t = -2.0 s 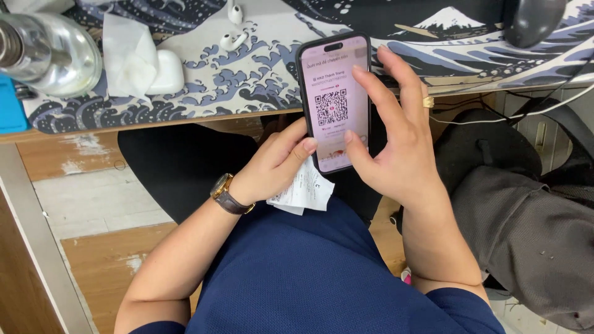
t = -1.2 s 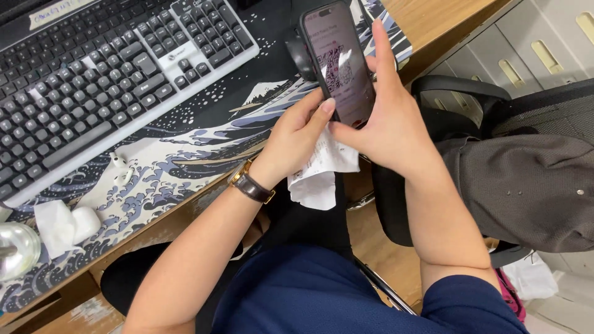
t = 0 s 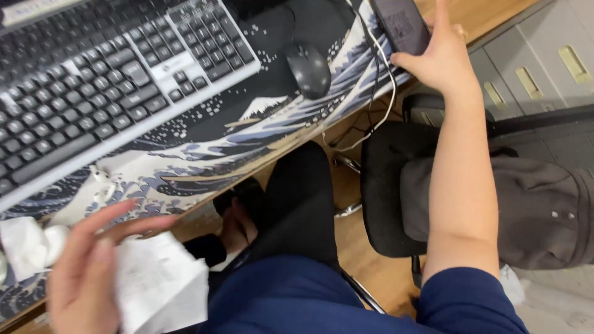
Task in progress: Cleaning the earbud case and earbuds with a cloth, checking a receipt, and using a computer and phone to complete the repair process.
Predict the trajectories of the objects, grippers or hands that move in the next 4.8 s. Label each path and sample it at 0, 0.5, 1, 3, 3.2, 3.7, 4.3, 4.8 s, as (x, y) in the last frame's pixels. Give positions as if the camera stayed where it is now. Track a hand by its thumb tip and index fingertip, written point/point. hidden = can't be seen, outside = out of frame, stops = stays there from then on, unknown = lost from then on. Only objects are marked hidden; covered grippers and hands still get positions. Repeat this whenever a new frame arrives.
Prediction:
white paper receipts: (160, 283) (107, 279) (99, 286) (69, 200) (75, 215) (70, 224) (71, 227) (73, 231)
black computer mouse: (308, 70) (308, 70) (308, 70) (319, 57) (306, 57) (300, 63) (302, 71) (298, 71)
left hand: (97, 245)/(115, 212) (21, 265)/(61, 230) (15, 267)/(60, 232) (66, 241)/(23, 215) (74, 239)/(33, 210) (73, 242)/(33, 210) (69, 245)/(33, 214) (70, 249)/(36, 218)
right hand: (396, 54)/(421, 2) (422, 31)/(398, 17) (438, 36)/(414, 29) (302, 64)/(299, 39) (297, 63)/(293, 39) (298, 69)/(292, 46) (301, 79)/(291, 57) (294, 76)/(287, 53)

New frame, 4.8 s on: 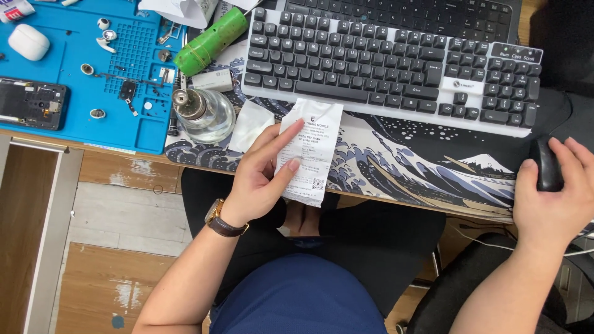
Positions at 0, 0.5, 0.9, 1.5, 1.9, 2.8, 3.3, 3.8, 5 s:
white paper receipts: (310, 152) (311, 152) (319, 150) (315, 153) (244, 139) (312, 153) (304, 149) (325, 141) (315, 165)
black computer mouse: (548, 164) (546, 160) (553, 165) (570, 190) (512, 151) (562, 167) (557, 167) hidden (558, 161)
left hand: (297, 162)/(299, 125) (297, 162)/(301, 125) (301, 161)/(303, 124) (284, 163)/(280, 124) (356, 212)/(354, 226) (299, 163)/(295, 124) (301, 160)/(293, 121) (305, 161)/(301, 122) (306, 167)/(310, 137)
right hand: (535, 164)/(552, 144) (531, 159)/(551, 139) (541, 159)/(563, 140) (550, 166)/(577, 147) (544, 167)/(573, 148) (546, 162)/(569, 144) (551, 159)/(557, 187) unknown

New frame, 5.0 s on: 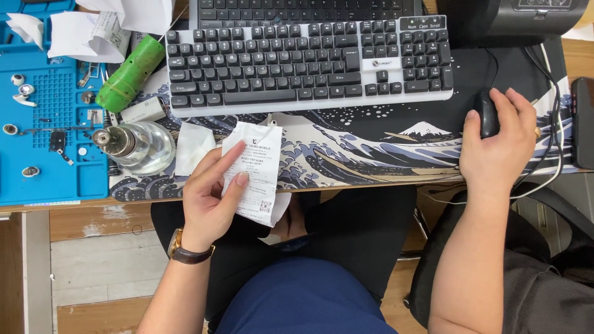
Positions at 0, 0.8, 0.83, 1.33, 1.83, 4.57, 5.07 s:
white paper receipts: (253, 173) (256, 171) (256, 171) (258, 173) (254, 172) (280, 161) (280, 161)
black computer mouse: (488, 113) (482, 115) (482, 115) (482, 119) (482, 116) (442, 143) (442, 143)
right hand: (477, 114)/(493, 94) (472, 115)/(486, 94) (472, 116)/(486, 95) (472, 118)/(485, 97) (472, 118)/(483, 99) (314, 105)/(302, 92) (311, 103)/(299, 90)

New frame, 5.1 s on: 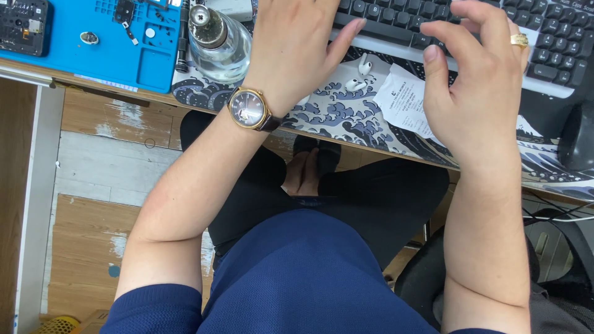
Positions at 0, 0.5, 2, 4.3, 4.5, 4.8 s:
black computer mouse: (577, 137) (577, 137) outside hidden hidden (580, 135)
right hand: (433, 49)/(425, 29) (404, 20)/outside (592, 121)/outside unknown

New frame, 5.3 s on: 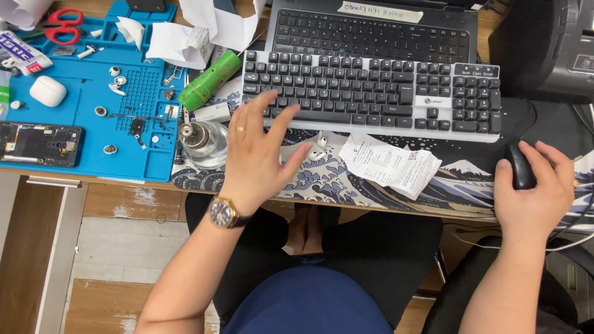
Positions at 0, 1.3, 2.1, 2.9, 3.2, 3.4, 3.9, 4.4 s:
black computer mouse: (522, 166) (513, 154) (522, 161) (516, 158) (516, 158) (516, 158) (520, 157) (525, 157)
left hand: (310, 134)/(295, 99) (308, 120)/(295, 96) (290, 172)/(280, 148) (320, 122)/(301, 85) (316, 123)/(296, 87) (313, 117)/(292, 87) (312, 125)/(297, 93) (312, 125)/(299, 92)
right hand: (515, 161)/(529, 142) (503, 130)/(502, 117) (515, 163)/(529, 145) (435, 107)/(433, 92) (438, 94)/(426, 84) (518, 129)/(527, 119) (516, 161)/(536, 143) (517, 159)/(533, 141)

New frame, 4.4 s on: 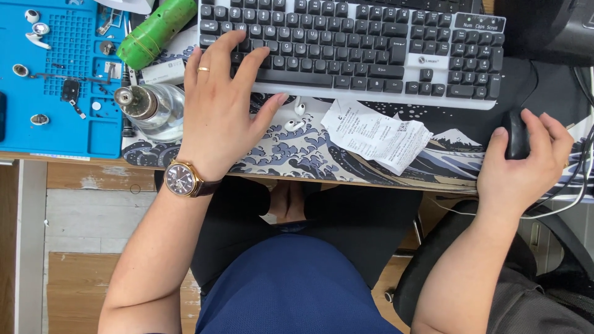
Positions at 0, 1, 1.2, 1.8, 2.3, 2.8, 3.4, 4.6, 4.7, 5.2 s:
left hand: (280, 93)/(263, 52) (284, 92)/(266, 54) (284, 94)/(266, 53) (282, 97)/(265, 46) (281, 99)/(265, 45) (282, 100)/(267, 46) (282, 100)/(268, 48) (327, 95)/(315, 23) (326, 95)/(314, 23) (322, 95)/(309, 32)
right hand: (504, 131)/(524, 111) (506, 136)/(523, 142) unknown

